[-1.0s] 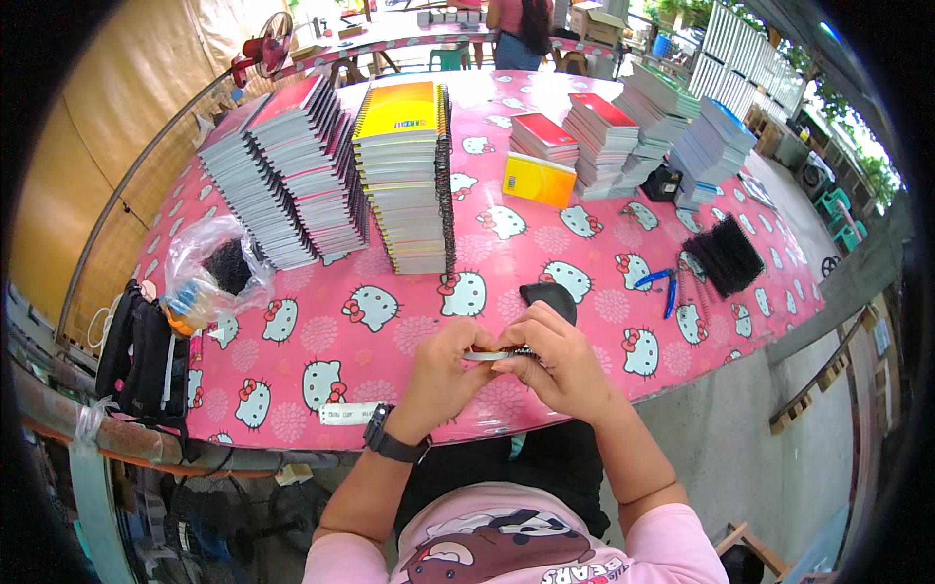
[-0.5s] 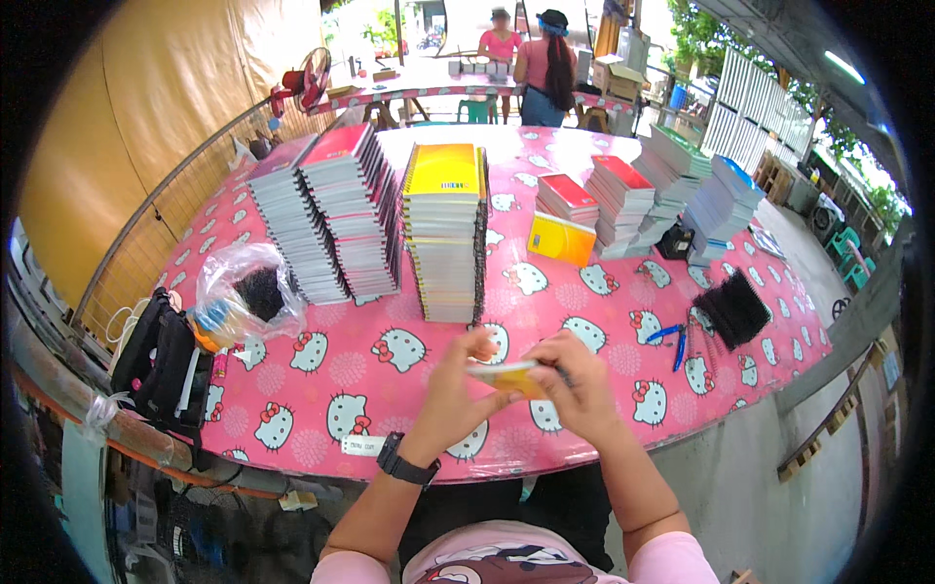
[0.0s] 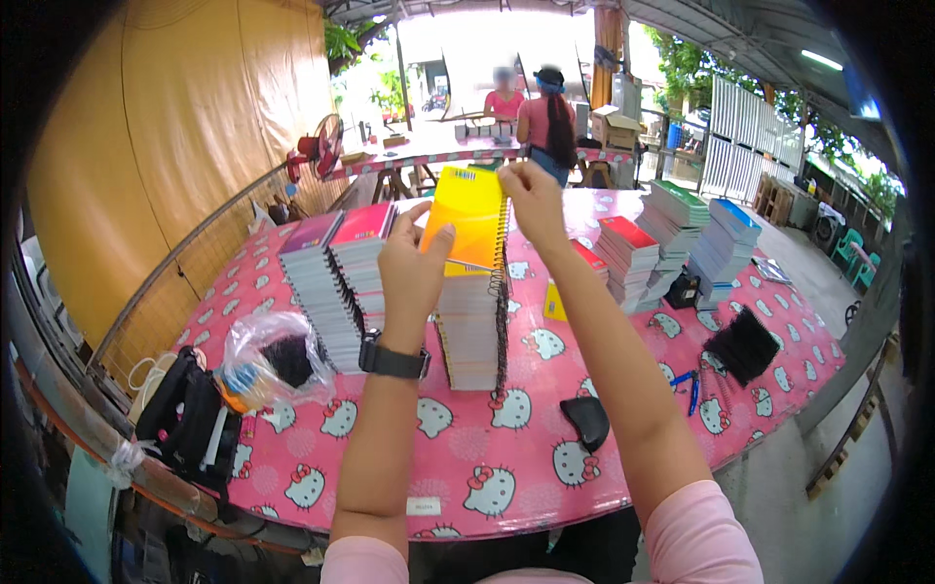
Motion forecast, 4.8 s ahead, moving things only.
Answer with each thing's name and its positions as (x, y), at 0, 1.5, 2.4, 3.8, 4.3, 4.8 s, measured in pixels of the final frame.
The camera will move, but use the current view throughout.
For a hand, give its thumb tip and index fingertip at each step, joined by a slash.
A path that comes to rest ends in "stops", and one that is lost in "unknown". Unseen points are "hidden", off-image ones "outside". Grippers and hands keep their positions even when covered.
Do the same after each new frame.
yellow spiral-bound notebook: (467, 216) (469, 248) stops
yellow unbound notebook: (555, 302) (602, 316) (526, 460) (520, 471) stops
left hand: (453, 235)/(435, 215) (438, 429)/(420, 409) (515, 460)/(509, 438) (541, 468)/(552, 460) (543, 471)/(552, 464) (569, 485)/(574, 464)
right hand: (504, 176)/(505, 179) (625, 322)/(629, 323) (551, 468)/(558, 454) (591, 468)/(587, 453) (591, 472)/(586, 460) (593, 471)/(582, 448)

